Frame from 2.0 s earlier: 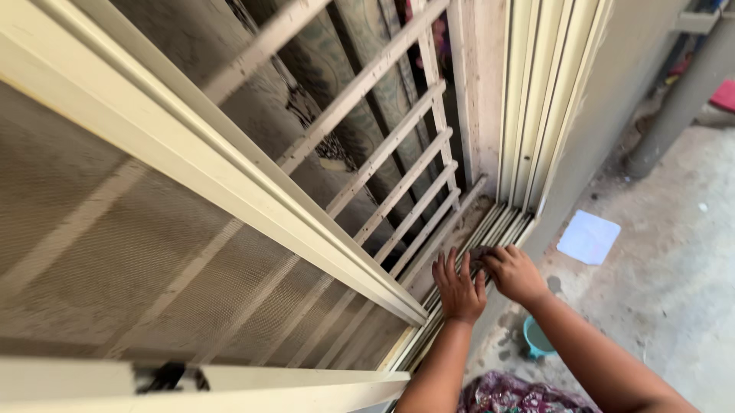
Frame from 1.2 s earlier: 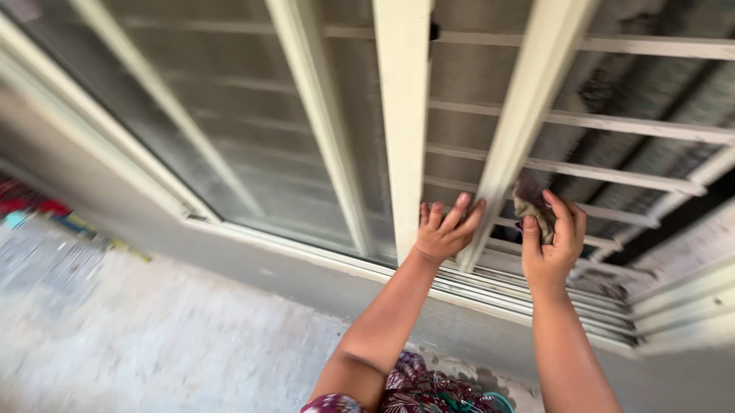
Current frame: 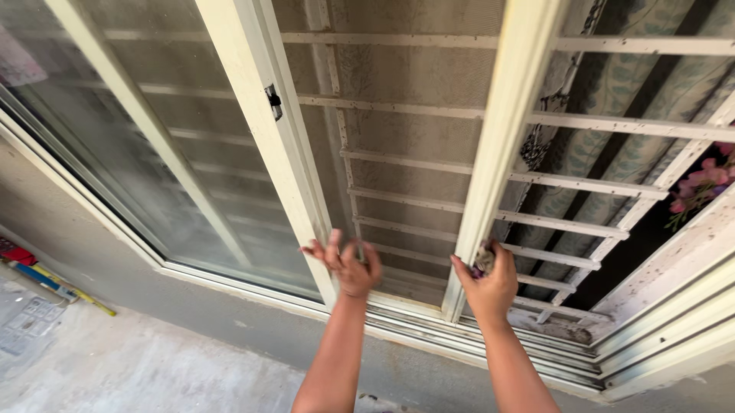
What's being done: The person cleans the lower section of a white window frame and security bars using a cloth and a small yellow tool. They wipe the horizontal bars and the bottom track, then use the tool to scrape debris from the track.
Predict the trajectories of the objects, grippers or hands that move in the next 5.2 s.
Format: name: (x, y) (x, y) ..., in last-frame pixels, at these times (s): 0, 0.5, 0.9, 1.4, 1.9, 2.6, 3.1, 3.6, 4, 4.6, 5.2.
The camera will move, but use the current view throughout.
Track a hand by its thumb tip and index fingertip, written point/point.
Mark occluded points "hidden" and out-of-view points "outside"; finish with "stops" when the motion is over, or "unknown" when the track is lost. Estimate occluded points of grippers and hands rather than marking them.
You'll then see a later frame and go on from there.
dirty pinkish-purple cloth: (482, 262) (554, 60) (492, 233) (523, 160) (483, 286) (502, 255) (504, 253) (523, 194) (543, 167) (502, 270) (482, 318)
left hand: (361, 243)/(358, 238) (480, 240)/(469, 211) (465, 262)/(453, 226) (465, 256)/(467, 227) (469, 249)/(471, 227) (479, 244)/(487, 228) (478, 244)/(481, 228) (478, 248)/(478, 233) (478, 247)/(473, 237) (473, 246)/(475, 230) (479, 249)/(477, 240)
right hand: (452, 259)/(490, 243) (552, 95)/(575, 51) (487, 237)/(490, 222) (513, 168)/(513, 152) (477, 294)/(477, 282) (501, 250)/(511, 241) (492, 240)/(504, 241) (510, 175)/(524, 183) (522, 157)/(531, 175) (490, 259)/(505, 269) (472, 311)/(481, 317)

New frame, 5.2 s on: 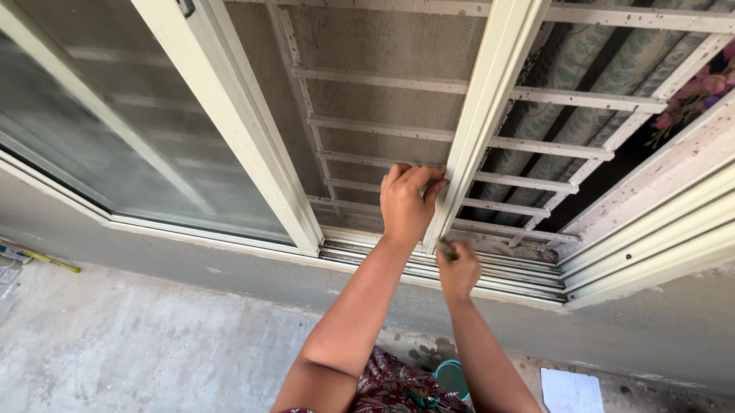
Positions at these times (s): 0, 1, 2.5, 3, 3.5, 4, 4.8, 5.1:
dirty pinkish-purple cloth: (448, 249) (437, 262) hidden (538, 133) (341, 119) (501, 140) (430, 140) (561, 150)
cream-framed sliding mesh screen: (367, 98) (367, 98) (286, 103) (264, 86) (252, 65) stops
left hand: (445, 182)/(443, 173) (439, 184)/(435, 182) (387, 154)/(351, 126) (325, 150)/(324, 120) (335, 155)/(333, 135) (329, 156)/(326, 142) (379, 144)/(363, 115) (396, 139)/(379, 118)
right hand: (438, 243)/(447, 248) (432, 263)/(440, 261) (371, 225)/(373, 207) (525, 136)/(530, 122) (346, 142)/(331, 116) (495, 140)/(495, 138) (422, 149)/(420, 134) (559, 167)/(562, 149)

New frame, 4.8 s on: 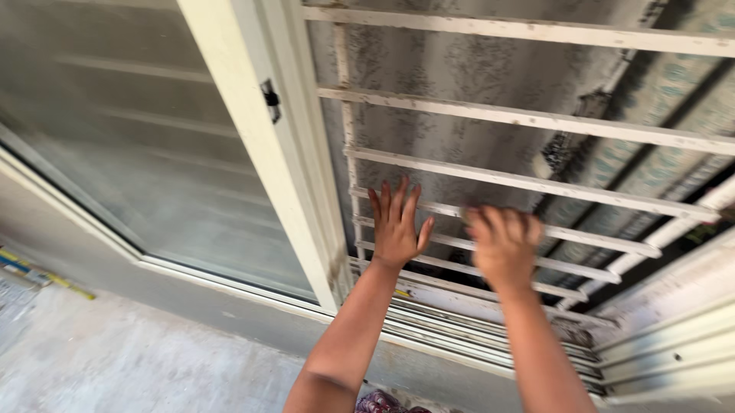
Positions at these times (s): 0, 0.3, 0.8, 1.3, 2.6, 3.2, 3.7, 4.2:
dirty pinkish-purple cloth: (482, 218) (621, 244) (564, 225) (583, 254) (573, 258) (551, 304) (553, 259) (536, 273)
left hand: (430, 216)/(417, 187) (445, 212)/(430, 190) (447, 216)/(435, 191) (447, 215)/(433, 193) (486, 285)/(477, 260) (452, 286)/(460, 297) (373, 313)/(375, 303) (417, 271)/(402, 235)
right hand: (474, 226)/(474, 212) (618, 261)/(623, 244) (541, 232)/(570, 240) (578, 256)/(589, 242) (598, 251)/(595, 249) (562, 281)/(547, 283) (548, 256)/(556, 249) (526, 266)/(529, 261)

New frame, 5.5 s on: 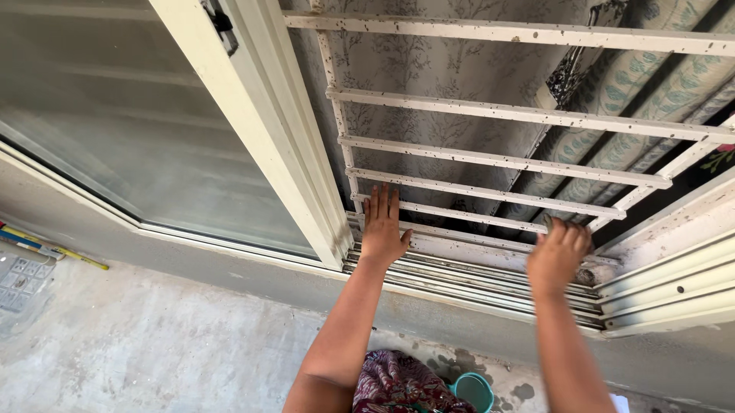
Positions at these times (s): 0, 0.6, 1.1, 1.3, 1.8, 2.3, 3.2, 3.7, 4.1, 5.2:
dirty pinkish-purple cloth: (556, 226) (550, 226) (433, 211) (388, 198) (373, 210) (534, 249) (541, 247) (522, 276) (433, 260) (408, 247)
left hand: (409, 230)/(392, 189) (406, 228)/(392, 189) (393, 215)/(371, 187) (370, 238)/(352, 215) (378, 240)/(365, 218) (415, 237)/(396, 210) (411, 244)/(393, 211) (400, 252)/(391, 233) (402, 256)/(386, 232) (406, 262)/(388, 231)
right hand: (541, 234)/(555, 222) (539, 245)/(538, 217) (413, 221)/(407, 194) (366, 218)/(353, 196) (369, 226)/(364, 208) (522, 255)/(528, 241) (547, 266)/(539, 245) (510, 274)/(523, 263) (429, 264)/(435, 253) (401, 248)/(399, 236)

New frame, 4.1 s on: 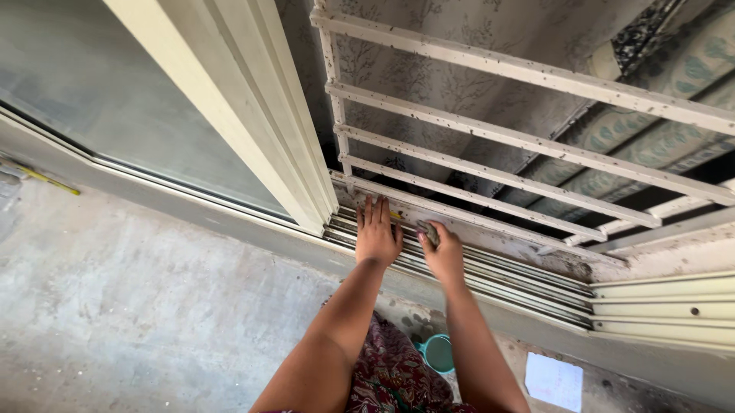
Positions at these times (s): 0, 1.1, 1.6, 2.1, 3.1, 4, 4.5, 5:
dirty pinkish-purple cloth: (430, 232) (404, 212) (397, 211) (456, 221) (441, 232) (505, 266) (425, 242) (528, 269)
right hand: (425, 236)/(433, 224) (397, 214)/(395, 199) (391, 211)/(393, 197) (459, 231)/(444, 219) (442, 249)/(431, 237) (503, 266)/(499, 259) (420, 241)/(425, 238) (520, 266)/(533, 260)

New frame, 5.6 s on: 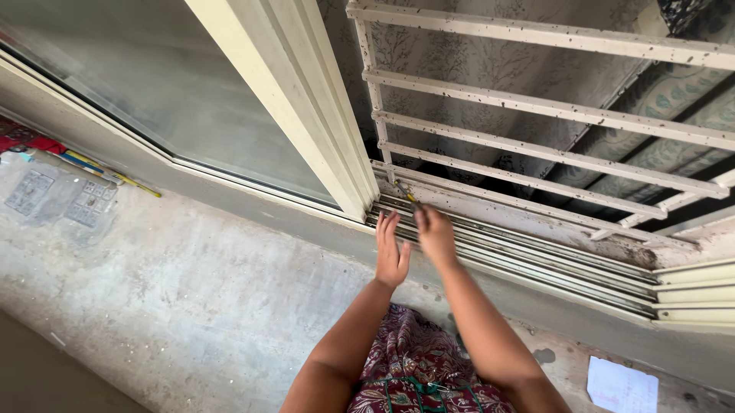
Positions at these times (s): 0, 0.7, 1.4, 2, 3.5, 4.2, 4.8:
dirty pinkish-purple cloth: (420, 215) (376, 211) (449, 230) (433, 232) (384, 220) (408, 217) (378, 209)
left hand: (409, 241)/(397, 215) (382, 250)/(371, 229) (373, 241)/(363, 225) (375, 246)/(367, 230) (371, 236)/(365, 224) (371, 238)/(365, 226) (375, 239)/(372, 226)
right hand: (420, 213)/(422, 208) (375, 211)/(380, 204) (437, 240)/(436, 238) (424, 238)/(426, 238) (385, 227)/(378, 217) (404, 230)/(403, 228) (380, 219)/(379, 215)

